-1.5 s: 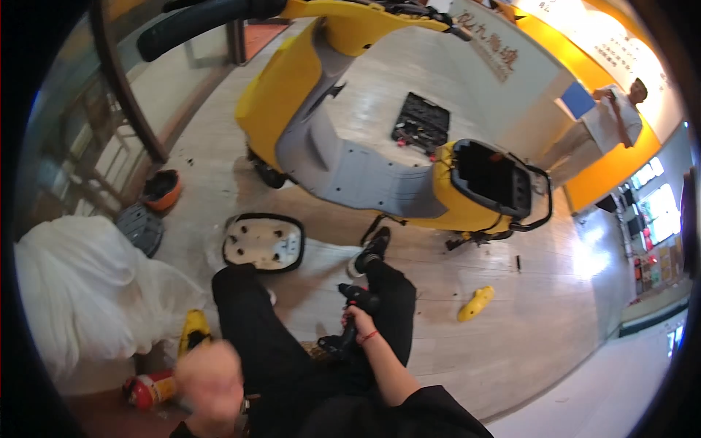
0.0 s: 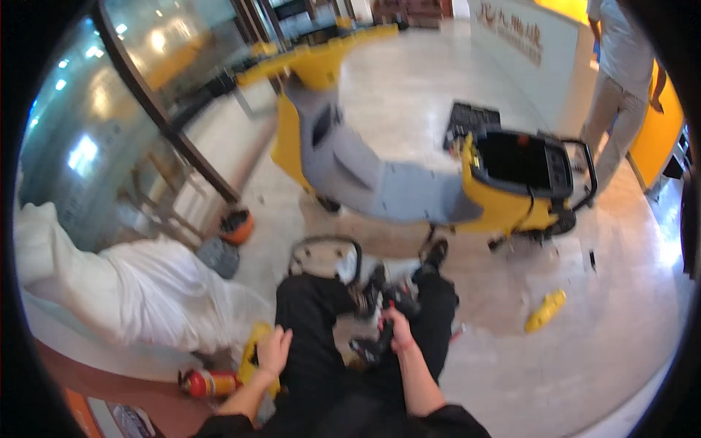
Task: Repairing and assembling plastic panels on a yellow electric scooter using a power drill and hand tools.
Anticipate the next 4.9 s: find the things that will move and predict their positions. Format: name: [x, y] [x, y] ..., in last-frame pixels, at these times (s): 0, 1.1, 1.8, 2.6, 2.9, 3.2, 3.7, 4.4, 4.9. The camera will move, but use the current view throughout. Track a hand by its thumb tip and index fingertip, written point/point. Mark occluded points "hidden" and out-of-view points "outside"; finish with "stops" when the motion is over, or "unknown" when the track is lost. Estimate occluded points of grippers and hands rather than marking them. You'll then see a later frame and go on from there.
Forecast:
black cordless power drill: [389, 322] [462, 357] [468, 349] [468, 359] [466, 360] [465, 353] [451, 334] [451, 345] [438, 340]
yellow handlebar cover with black display: [256, 353] [256, 353] [256, 353] [260, 348] [267, 348] [249, 345] [212, 311] [213, 309] [209, 293]
left hand: [291, 336]/[280, 340] [309, 372]/[310, 375] [293, 394]/[295, 397] [257, 357]/[250, 349] [263, 363]/[258, 357] [249, 353]/[245, 348] [208, 320]/[216, 310] [207, 303]/[213, 299] [195, 291]/[203, 288]
right hand: [386, 313]/[383, 316] [466, 354]/[458, 346] [471, 337]/[464, 329] [472, 339]/[469, 334] [469, 341]/[467, 338] [466, 336]/[463, 331] [458, 335]/[450, 328] [455, 340]/[445, 335] [443, 335]/[432, 331]

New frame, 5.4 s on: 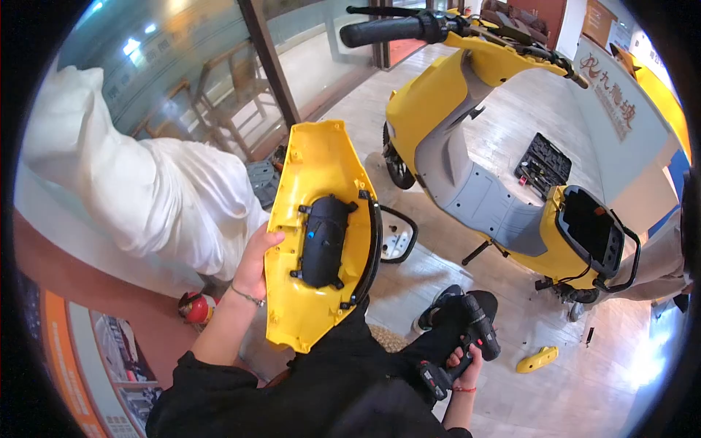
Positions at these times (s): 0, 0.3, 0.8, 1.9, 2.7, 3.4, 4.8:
black cordless power drill: [468, 342] [475, 338] [591, 244] [567, 245] [578, 221] [561, 234] [582, 206]
yellow handlebar cover with black display: [322, 238] [345, 218] [336, 228] [183, 228] [182, 229] [171, 262] outside
left hand: [280, 234]/[295, 219] [304, 218]/[317, 214] [283, 222]/[290, 227] [115, 236]/[138, 252] [107, 235]/[130, 251] [103, 265]/[125, 278] outside
right hand: [474, 346]/[463, 339] [480, 344]/[467, 336] [589, 246]/[580, 245] [563, 251]/[565, 267] [575, 248]/[582, 232] [567, 250]/[566, 242] outside

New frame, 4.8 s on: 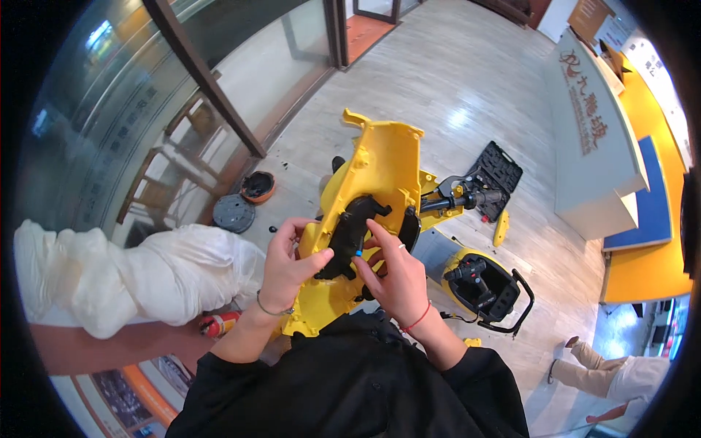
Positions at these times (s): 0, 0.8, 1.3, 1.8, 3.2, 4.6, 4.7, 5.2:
yellow handlebar cover with black display: [356, 232] [416, 287] [466, 236] [436, 218] [461, 199] [378, 254] [378, 252] [380, 244]
left hand: [328, 253]/[318, 225] [432, 243]/[438, 234] [387, 188]/[387, 184] [378, 199]/[382, 192] [379, 205]/[384, 192] [379, 213]/[382, 209] stops
right hand: [360, 263]/[368, 230] [438, 303]/[439, 292] [468, 261]/[464, 258] [434, 231]/[429, 232] [493, 231]/[491, 222] [393, 212]/[396, 221] [394, 212]/[395, 221] [404, 212]/[393, 218]

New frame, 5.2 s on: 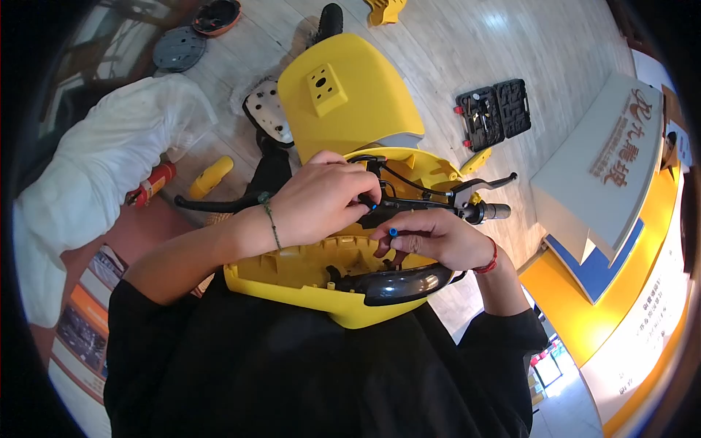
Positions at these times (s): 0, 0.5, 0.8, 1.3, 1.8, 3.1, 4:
left hand: [364, 209]/[370, 202] [356, 216]/[359, 211] [347, 223]/[351, 219] [355, 214]/[361, 201] [363, 213]/[372, 201] [368, 209]/[372, 200] [354, 200]/[354, 195]
right hand: [396, 244]/[377, 238] [393, 244]/[398, 235] [383, 262]/[387, 249] [381, 244]/[388, 235] [389, 230]/[397, 223] [390, 226]/[397, 221] [385, 223]/[391, 216]

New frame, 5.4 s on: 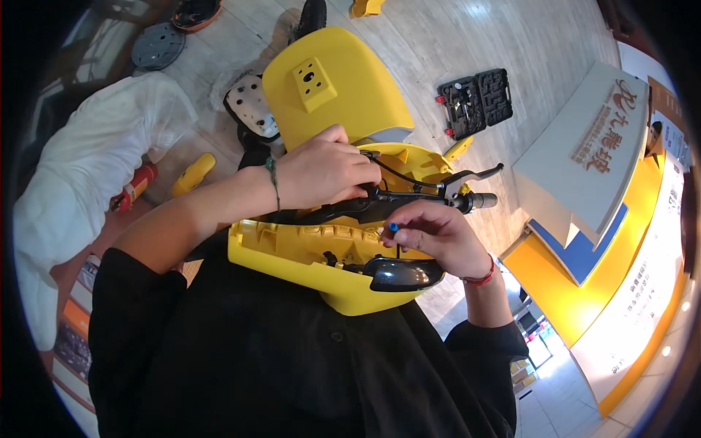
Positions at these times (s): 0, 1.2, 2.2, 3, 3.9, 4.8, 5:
yellow handlebar cover with black display: [342, 265] [335, 263] [333, 264] [333, 258] [342, 261] [353, 199] [351, 197]
left hand: [363, 198]/[366, 187] [362, 198]/[364, 191] [362, 187]/[362, 187] [358, 180]/[355, 179] [317, 165]/[338, 142] [307, 249]/[295, 188] [310, 250]/[297, 184]
right hand: [400, 239]/[390, 226] [391, 214]/[393, 209] [389, 204]/[392, 204] [382, 192]/[382, 195] [427, 236]/[427, 247] [402, 125]/[416, 133] [413, 126]/[418, 126]

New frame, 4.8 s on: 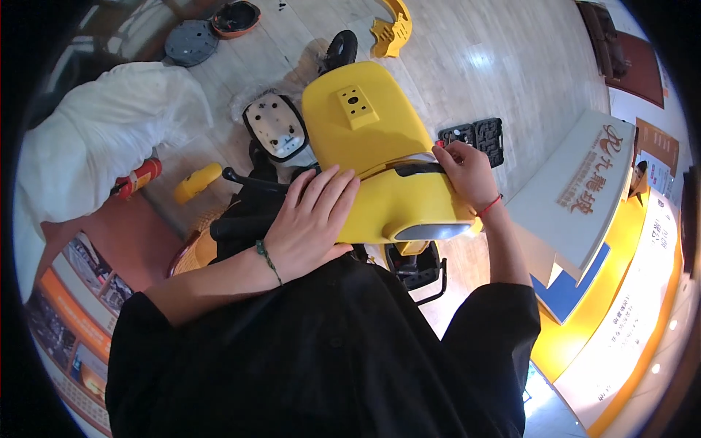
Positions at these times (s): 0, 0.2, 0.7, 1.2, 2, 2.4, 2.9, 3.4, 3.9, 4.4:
yellow handlebar cover with black display: [392, 205] [390, 203] [400, 205] [395, 203] [409, 206] [408, 208] [409, 206] [405, 203] [404, 198] [397, 192]
left hand: [346, 245]/[355, 182] [348, 247]/[354, 181] [389, 208]/[377, 159] [404, 185]/[396, 150] [442, 178]/[430, 153] [436, 179]/[428, 153] [430, 172]/[419, 148] [429, 166]/[419, 144] [430, 159]/[417, 138] [430, 147]/[411, 149]
right hand: [435, 151]/[441, 160] [444, 152]/[445, 154] [454, 258]/[439, 248] [431, 233]/[419, 210] [420, 227]/[427, 223] [394, 233]/[412, 229] [383, 234]/[417, 236] [405, 224]/[410, 215] [406, 223]/[415, 215] [400, 215]/[393, 202]

